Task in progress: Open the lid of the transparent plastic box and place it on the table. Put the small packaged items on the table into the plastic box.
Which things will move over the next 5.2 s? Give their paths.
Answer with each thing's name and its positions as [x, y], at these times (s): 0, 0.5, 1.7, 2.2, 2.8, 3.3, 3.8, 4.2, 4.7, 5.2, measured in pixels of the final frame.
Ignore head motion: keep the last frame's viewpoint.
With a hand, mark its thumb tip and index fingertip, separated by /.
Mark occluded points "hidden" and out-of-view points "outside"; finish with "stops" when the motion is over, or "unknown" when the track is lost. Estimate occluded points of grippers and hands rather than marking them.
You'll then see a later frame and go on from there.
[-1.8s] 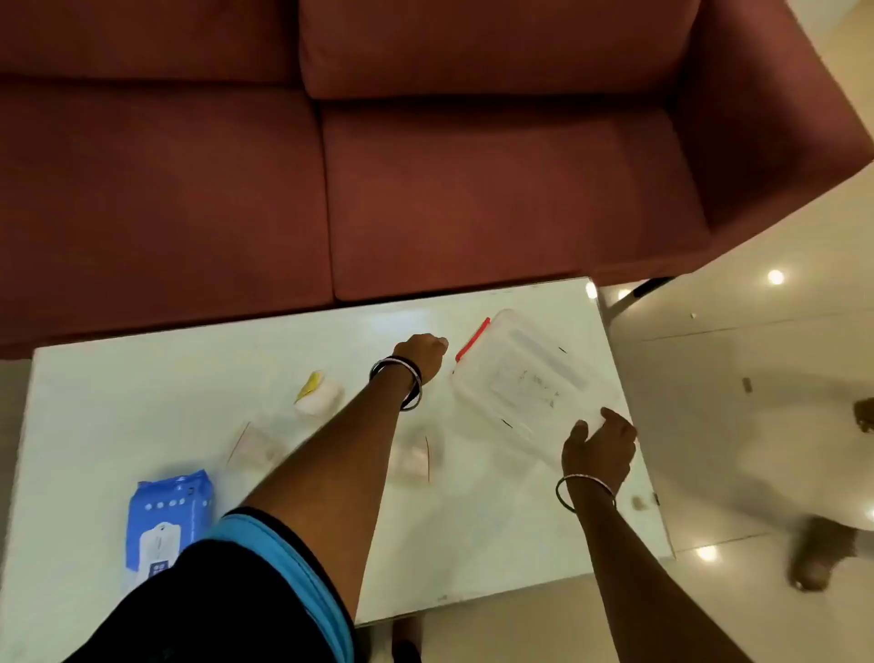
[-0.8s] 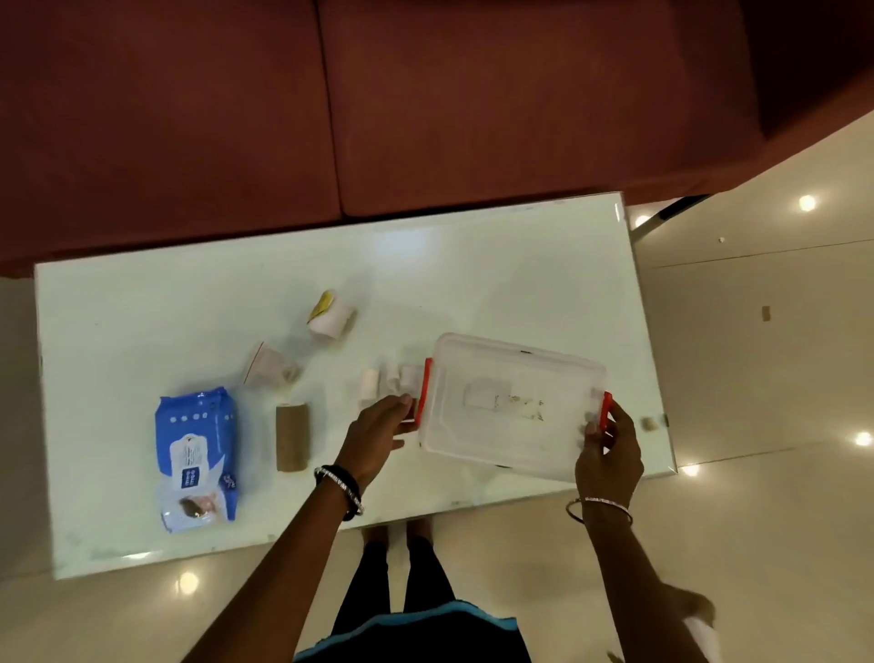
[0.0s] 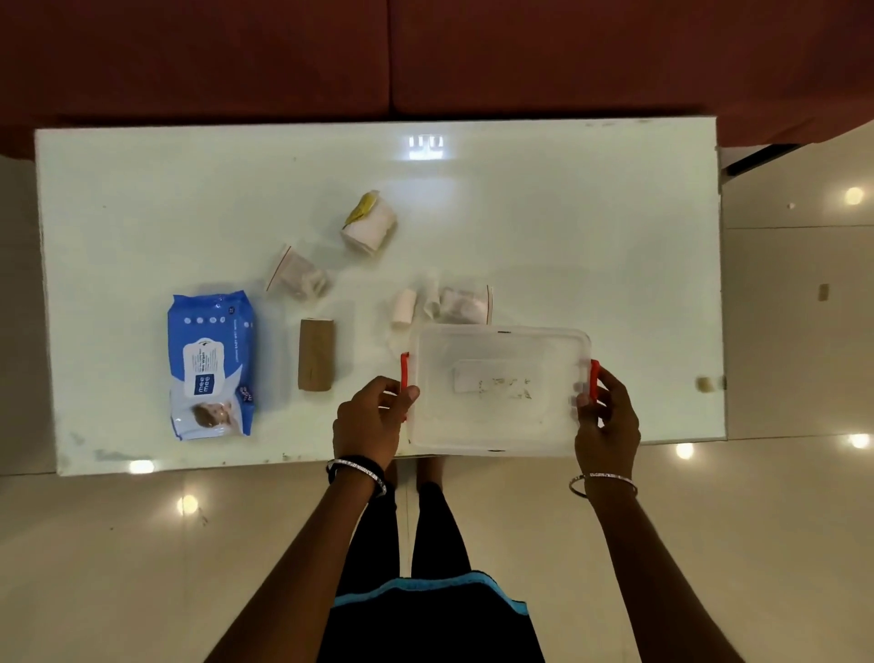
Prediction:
clear plastic lid: [500, 388] [498, 387] [500, 384] [500, 384] [636, 371] [686, 287] [617, 284] [606, 281] stops
left hand: [415, 383]/[404, 392] [387, 379]/[398, 388] [404, 380]/[417, 384] [404, 380]/[417, 387] [399, 383]/[414, 392] [400, 384]/[415, 387] [399, 384]/[411, 384] [396, 382]/[407, 377] [311, 355]/[320, 354] [324, 348]/[297, 336]
right hand: [584, 393]/[594, 366] [583, 394]/[592, 367] [405, 430]/[402, 347] [396, 408]/[408, 357] [653, 397]/[657, 339] [741, 329]/[784, 332] [631, 364]/[636, 359] [645, 326]/[678, 315] [457, 303]/[480, 278] [441, 296]/[469, 284]

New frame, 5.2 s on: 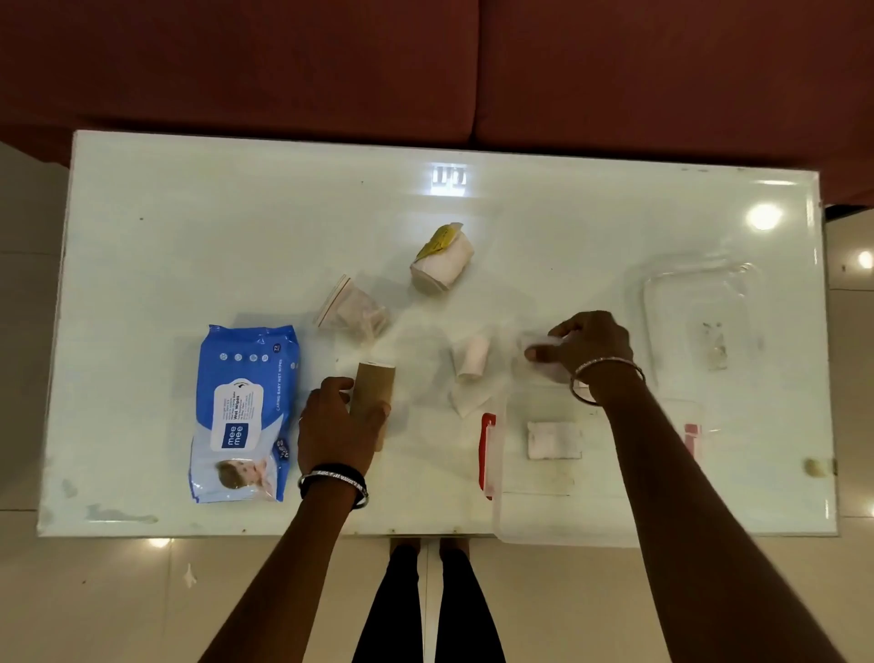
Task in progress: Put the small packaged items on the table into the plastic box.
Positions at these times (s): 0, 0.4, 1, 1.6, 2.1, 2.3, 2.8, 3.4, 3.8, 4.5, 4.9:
brown cardboard-colored roll: [371, 401] [389, 411] [513, 405] [543, 377] [452, 398] [451, 423] [482, 435] [595, 475] [534, 482] stops
small zip bag with white contents: [545, 355] [623, 408] [650, 419] [713, 429] [539, 451] [527, 434] stops
left hand: [384, 401]/[351, 384] [409, 405]/[384, 401] [528, 409]/[523, 390] [559, 370]/[545, 368] [459, 387]/[478, 368] [460, 413]/[475, 392] [510, 429]/[490, 425] [516, 484]/[491, 432] [499, 487]/[488, 449] [347, 331]/[351, 347] [373, 291]/[355, 320]
right hand: [525, 350]/[554, 337] [606, 418]/[654, 377] [650, 420]/[674, 404] [730, 438]/[737, 420] [526, 453]/[553, 423] [511, 426]/[539, 414] [571, 416]/[571, 422] [603, 468]/[637, 446] [555, 462]/[562, 488] [530, 320]/[536, 344] [464, 232]/[484, 254]

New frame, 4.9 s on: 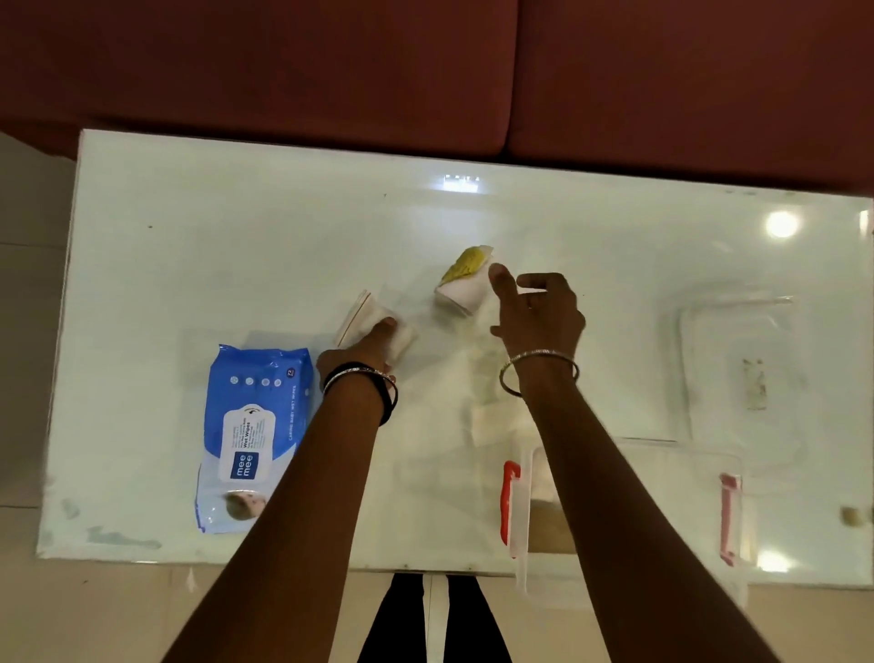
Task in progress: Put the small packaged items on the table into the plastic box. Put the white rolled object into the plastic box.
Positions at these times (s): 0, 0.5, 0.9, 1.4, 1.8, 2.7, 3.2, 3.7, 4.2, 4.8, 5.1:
small zip bag with white contents: [376, 328] [371, 365] [435, 414] [534, 512] [547, 522] [664, 496] [653, 487] stops
white packet with yellow label: [466, 279] [468, 283] [610, 385] [626, 498] [591, 474] stops
white gauze roll: [524, 361] [524, 361] [524, 361] [524, 361] [524, 361] [524, 361] [524, 361] [527, 358] [555, 351] [771, 319] hidden
left hand: [394, 315]/[373, 343] [393, 368]/[382, 368] [446, 421]/[451, 403] [536, 519]/[540, 499] [549, 526]/[546, 509] [559, 524]/[565, 499] [515, 434]/[521, 424] [533, 366]/[524, 338] [564, 363]/[557, 341] [783, 395]/[703, 262] unknown
right hand: [497, 262]/[515, 282] [453, 259]/[492, 264] [624, 397]/[615, 367] [615, 499]/[633, 479] [583, 468]/[606, 456] [673, 489]/[677, 476] [684, 468]/[694, 455] [658, 360]/[653, 356] [584, 342]/[580, 314] outside/[799, 256] unknown

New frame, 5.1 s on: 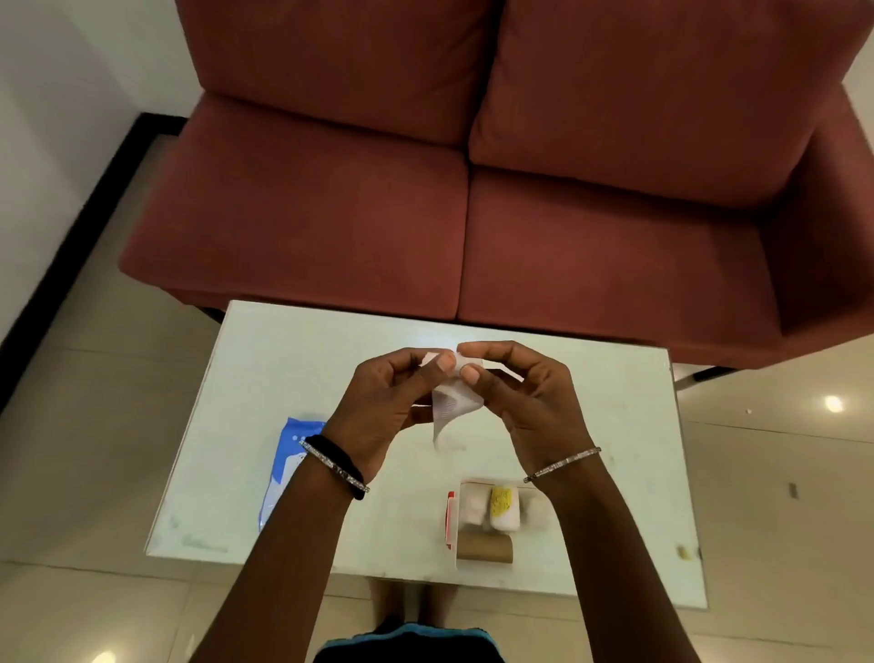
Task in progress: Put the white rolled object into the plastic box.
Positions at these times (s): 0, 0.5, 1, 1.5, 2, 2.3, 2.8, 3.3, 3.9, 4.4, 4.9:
white gauze roll: [452, 369] [440, 371] [433, 396] [440, 377] [430, 389] [421, 390] [408, 403] [432, 405] [445, 423] [474, 450] [552, 502]
left hand: [446, 355]/[457, 355] [439, 383]/[439, 345] [425, 397]/[430, 362] [428, 369]/[438, 348] [413, 376]/[425, 367] [410, 391]/[411, 356] [400, 397]/[411, 375] [393, 377]/[426, 386] [414, 398]/[436, 393] [464, 465]/[466, 429] [545, 512]/[540, 466]
right hand: [467, 371]/[465, 353] [461, 369]/[454, 347] [467, 383]/[448, 365] [472, 361]/[452, 339] [441, 400]/[435, 358] [434, 394]/[429, 370] [434, 393]/[422, 365] [443, 428]/[439, 381] [464, 417]/[454, 398] [518, 435]/[489, 427] [584, 491]/[556, 481]

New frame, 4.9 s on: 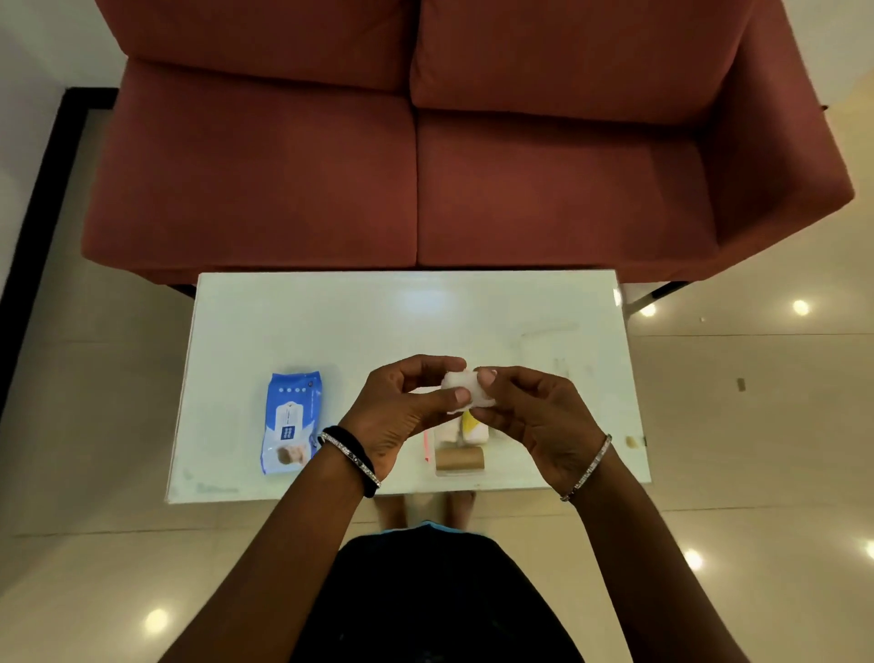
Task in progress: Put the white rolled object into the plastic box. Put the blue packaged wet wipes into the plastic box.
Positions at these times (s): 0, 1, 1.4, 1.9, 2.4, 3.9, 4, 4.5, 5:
white gauze roll: [468, 388] [508, 449] [493, 451] [492, 448] hidden hidden hidden hidden hidden
blue wet wipes pack: [291, 422] [291, 422] [291, 422] [291, 422] [291, 422] [387, 410] [410, 411] [489, 434] [479, 434]
left hand: [465, 397]/[463, 366] [469, 443]/[473, 438] [449, 453]/[455, 449] [443, 449]/[447, 445] [323, 447]/[323, 439] [343, 433]/[343, 438] [366, 431]/[363, 436] [447, 440]/[443, 442] [462, 453]/[456, 431]
right hand: [489, 376]/[476, 375] [512, 454]/[516, 441] [500, 449]/[491, 440] [500, 444]/[497, 438] [400, 392]/[395, 393] [434, 397]/[432, 404] [460, 403]/[456, 409] [540, 435]/[537, 430] [516, 448]/[524, 431]

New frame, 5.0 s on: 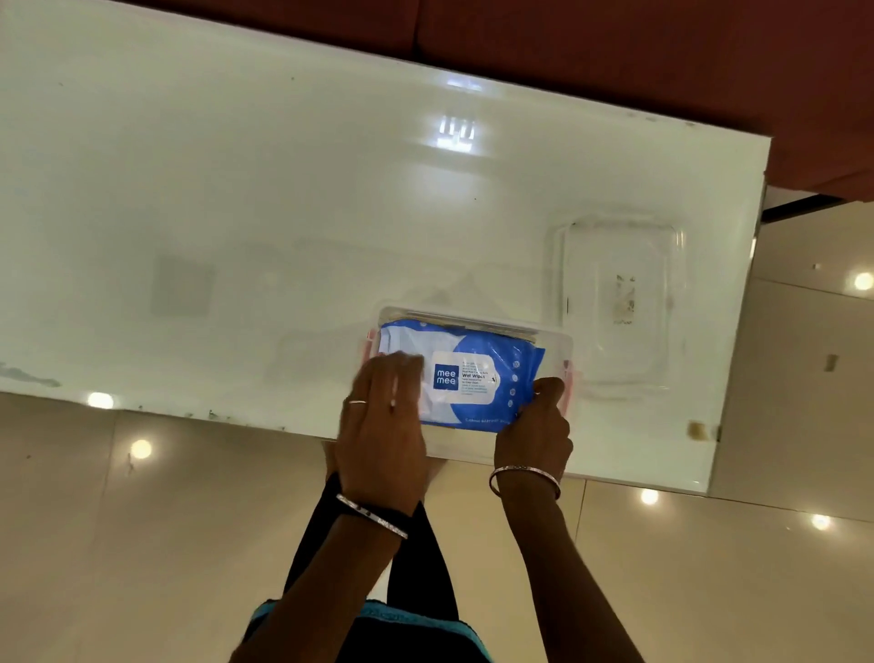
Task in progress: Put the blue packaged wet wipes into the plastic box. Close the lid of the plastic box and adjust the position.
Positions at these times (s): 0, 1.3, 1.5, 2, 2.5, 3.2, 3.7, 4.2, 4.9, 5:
clear plastic box with red latches: [471, 383] [471, 383] [471, 383] [471, 383] [471, 383] [471, 383] [468, 387] [469, 388] [435, 340] [420, 309]
clear plastic lid: [620, 299] [620, 299] [620, 299] [641, 279] [514, 360] [472, 381] [471, 384] [471, 383] [439, 336] [424, 305]
blue wet wipes pack: [459, 376] [468, 380] [468, 380] [468, 380] [468, 380] [468, 380] [463, 376] [462, 374] [432, 330] [418, 303]
left hand: [417, 408]/[414, 368] [546, 251]/[556, 240] [604, 232]/[610, 193] [640, 163]/[605, 190] [414, 319]/[407, 268] [369, 367]/[355, 322] [372, 370]/[368, 363] [372, 372]/[356, 348] [329, 322]/[315, 287] [311, 287]/[296, 252]
right hand: [514, 412]/[536, 386] [639, 394]/[648, 381] [627, 388]/[643, 401] [684, 354]/[673, 360] [628, 388]/[643, 370] [556, 422]/[590, 380] [547, 428]/[560, 389] [546, 430]/[556, 397] [526, 379]/[560, 351] [512, 349]/[546, 324]

